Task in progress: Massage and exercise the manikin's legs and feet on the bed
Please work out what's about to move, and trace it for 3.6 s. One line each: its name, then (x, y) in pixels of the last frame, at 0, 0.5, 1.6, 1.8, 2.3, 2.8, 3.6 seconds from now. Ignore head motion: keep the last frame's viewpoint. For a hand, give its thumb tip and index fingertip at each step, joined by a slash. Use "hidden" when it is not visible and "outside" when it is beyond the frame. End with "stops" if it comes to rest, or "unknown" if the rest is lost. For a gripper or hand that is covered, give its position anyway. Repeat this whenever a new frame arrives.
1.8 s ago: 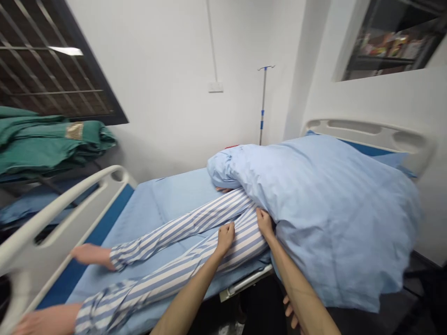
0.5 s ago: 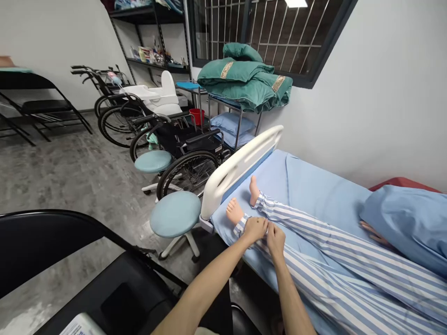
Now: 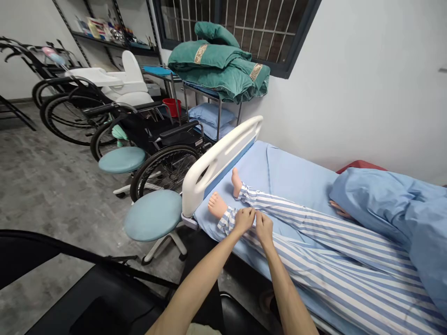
left hand: (252, 210)/(254, 218) (264, 217)/(265, 227) (296, 231)/(292, 242) (296, 236)/(293, 246) (316, 248)/(313, 257) (350, 266)/(346, 279) (376, 278)/(373, 296)
right hand: (258, 210)/(256, 222) (271, 215)/(267, 227) (310, 235)/(303, 248) (324, 240)/(318, 253) (354, 256)/(343, 270) (399, 281)/(383, 292) (434, 312)/(417, 317)

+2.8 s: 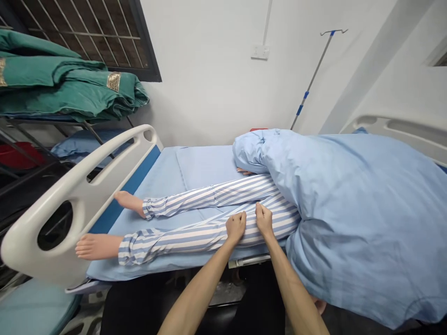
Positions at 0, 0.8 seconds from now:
left hand: (242, 211)/(243, 222) (256, 207)/(261, 219)
right hand: (258, 202)/(257, 214) (284, 204)/(282, 213)

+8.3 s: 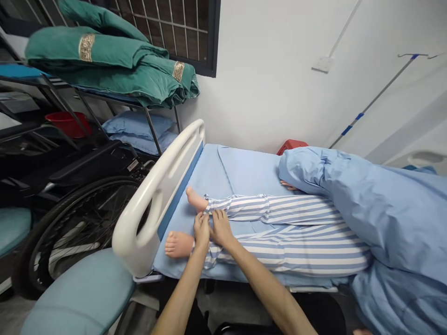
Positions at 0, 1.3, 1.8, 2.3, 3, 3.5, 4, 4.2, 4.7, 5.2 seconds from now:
manikin's left leg in striped pajamas: (274, 252) (320, 233) (320, 230) (273, 251) (305, 246) (359, 239) (288, 246) (275, 250) (283, 251) (345, 232)
right hand: (209, 224)/(210, 212) (260, 203)/(260, 188) (255, 195)/(258, 178) (205, 255)/(209, 237) (221, 229)/(222, 213) (302, 192)/(297, 165) (214, 236)/(217, 216) (208, 257)/(211, 237) (210, 255)/(214, 235) (285, 200)/(286, 174)

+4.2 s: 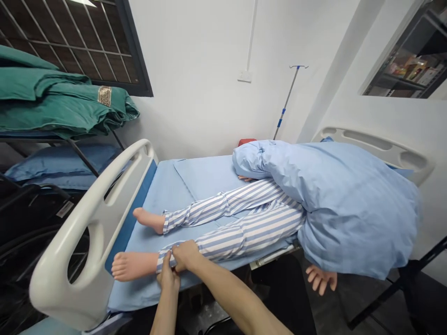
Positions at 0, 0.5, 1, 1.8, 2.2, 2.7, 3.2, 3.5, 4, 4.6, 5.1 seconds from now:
manikin's left leg in striped pajamas: (239, 236) (242, 234) (265, 199) (243, 227) (238, 236) stops
manikin's right leg in striped pajamas: (225, 204) (225, 204) (225, 204) (225, 204) (225, 204) (225, 204) (225, 202) (225, 200) (227, 196) (238, 170) (238, 168)
left hand: (173, 250)/(167, 256) (167, 245)/(161, 253) (196, 160)/(161, 169) (168, 230)/(162, 237) (171, 249)/(170, 255) (159, 271)/(150, 278) (188, 217)/(188, 205) (176, 221)/(175, 216) (176, 214)/(175, 208) (209, 204)/(204, 200) (208, 201)/(203, 195)
right hand: (173, 269)/(174, 250) (171, 265)/(174, 245) (199, 188)/(200, 168) (169, 253)/(174, 230) (174, 268)/(174, 250) (226, 217)/(226, 217) unknown

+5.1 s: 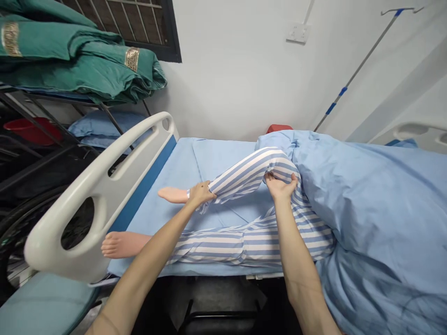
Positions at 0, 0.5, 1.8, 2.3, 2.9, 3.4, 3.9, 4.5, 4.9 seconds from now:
manikin's right leg in striped pajamas: (257, 164) (239, 193) (260, 164) (240, 190) (257, 166) (262, 163) (237, 194) (233, 205) (233, 205)
left hand: (214, 197)/(211, 187) (176, 201)/(178, 193) (214, 198)/(209, 190) (176, 194)/(178, 187) unknown
right hand: (293, 174)/(279, 169) (263, 193)/(257, 190) (293, 172)/(278, 169) (264, 189)/(257, 188) (288, 171)/(276, 169) (292, 169)/(278, 167) (257, 193)/(252, 191) (255, 203)/(254, 203) (250, 267)/(249, 267)

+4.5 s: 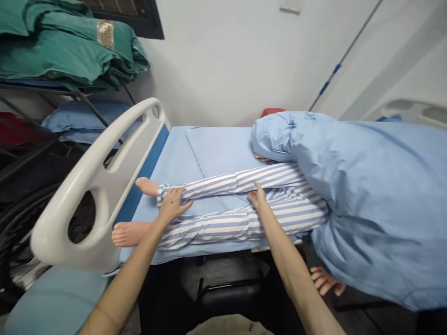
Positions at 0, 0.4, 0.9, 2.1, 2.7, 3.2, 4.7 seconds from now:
manikin's left leg in striped pajamas: (244, 223) (242, 222) (251, 218) (269, 202) (261, 207) (282, 189) (283, 185)
left hand: (189, 204)/(185, 192) (175, 232)/(181, 224) (167, 234)/(176, 225) (191, 213)/(190, 201) (181, 219)/(183, 205) (224, 218)/(221, 206) (221, 214)/(219, 199)
right hand: (254, 184)/(253, 184) (255, 239)/(254, 239) (278, 225)/(274, 222) (307, 213)/(294, 209) (297, 219)/(286, 214) (338, 209)/(319, 201) (339, 209)/(314, 198)

